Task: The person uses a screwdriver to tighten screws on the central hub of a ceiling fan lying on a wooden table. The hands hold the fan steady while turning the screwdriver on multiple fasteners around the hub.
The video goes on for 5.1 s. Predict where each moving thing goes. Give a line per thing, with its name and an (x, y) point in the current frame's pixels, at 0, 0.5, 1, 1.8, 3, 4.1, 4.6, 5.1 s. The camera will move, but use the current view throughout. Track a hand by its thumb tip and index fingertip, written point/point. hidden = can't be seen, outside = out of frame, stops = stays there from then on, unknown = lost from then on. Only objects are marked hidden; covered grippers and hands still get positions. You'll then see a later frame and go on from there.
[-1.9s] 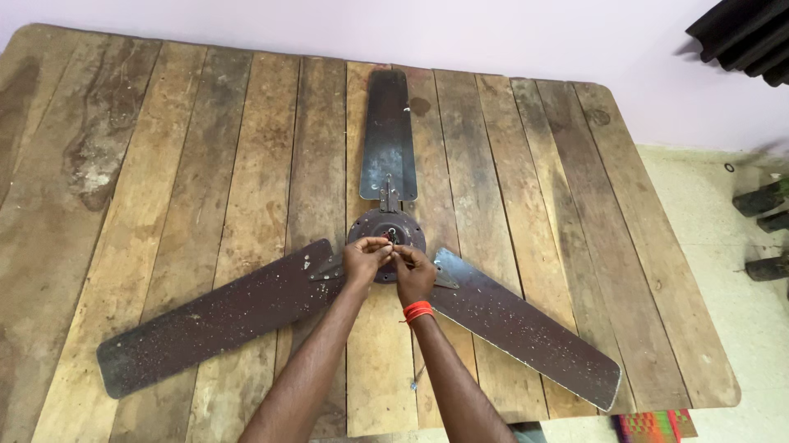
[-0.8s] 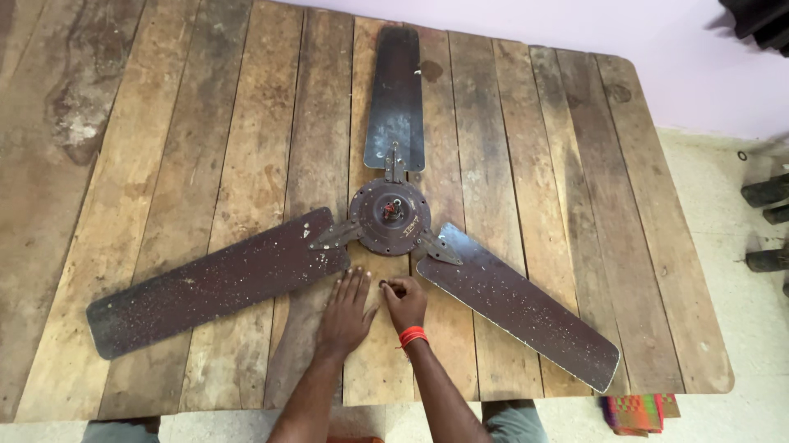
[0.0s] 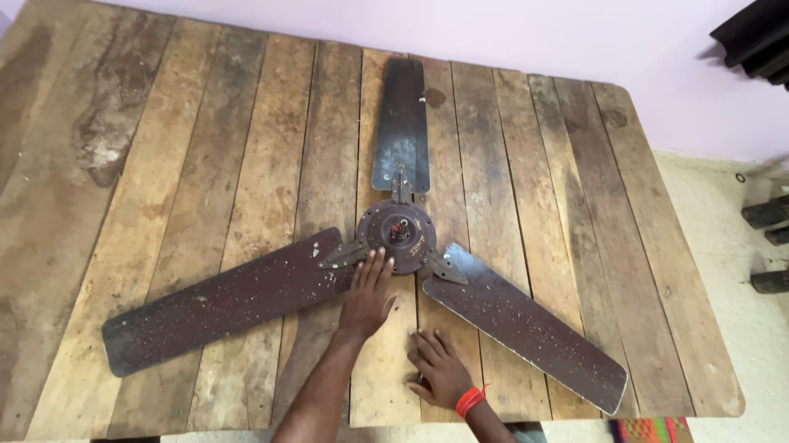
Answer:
small screwdriver: hidden (428, 361) (419, 303) (418, 256) (390, 250) (388, 252) (429, 239) (439, 210)
left hand: (399, 295)/(389, 258) (385, 292)/(365, 252) (365, 299)/(354, 259) (384, 313)/(369, 278) (385, 317)/(376, 288) stops
right hand: (408, 384)/(412, 353) (430, 367)/(437, 360) (419, 304)/(421, 302) (414, 252)/(416, 253) (385, 244)/(386, 239) (380, 249)/(387, 238) (421, 233)/(426, 228) (436, 209)/(444, 196)

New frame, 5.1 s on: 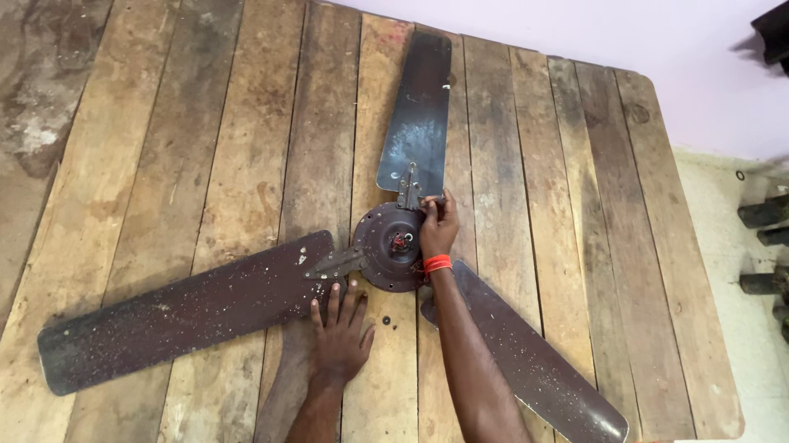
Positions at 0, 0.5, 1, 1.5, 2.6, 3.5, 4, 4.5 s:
left hand: (375, 326)/(364, 293) (379, 327)/(367, 294) (387, 315)/(368, 270) (410, 298)/(372, 240) (424, 283)/(390, 228) (411, 303)/(393, 267) stops
right hand: (432, 203)/(442, 188) (426, 204)/(436, 193) (431, 211)/(443, 192) (430, 213)/(440, 200) (429, 217)/(439, 203) (425, 214)/(433, 204) stops

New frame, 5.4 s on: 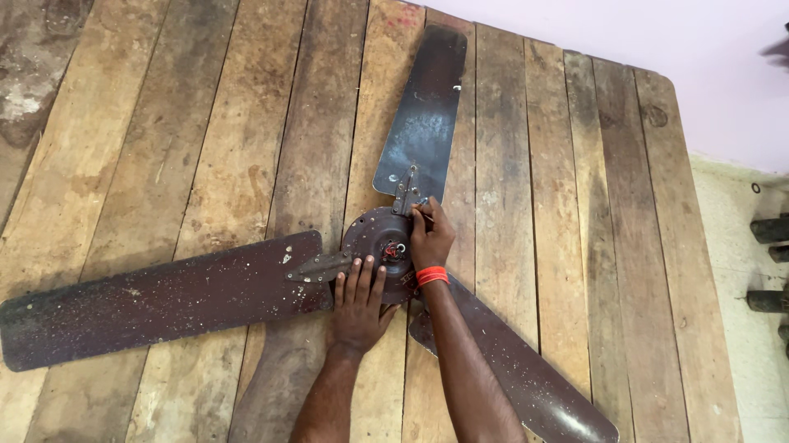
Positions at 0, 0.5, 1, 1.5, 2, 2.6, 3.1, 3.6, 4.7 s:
right hand: (417, 211)/(428, 195) (418, 212)/(442, 190) (420, 211)/(435, 193) (417, 211)/(420, 211) (421, 213)/(422, 212) (422, 214)/(434, 195) (418, 215)/(434, 193) (424, 213)/(442, 196) (408, 206)/(415, 194)

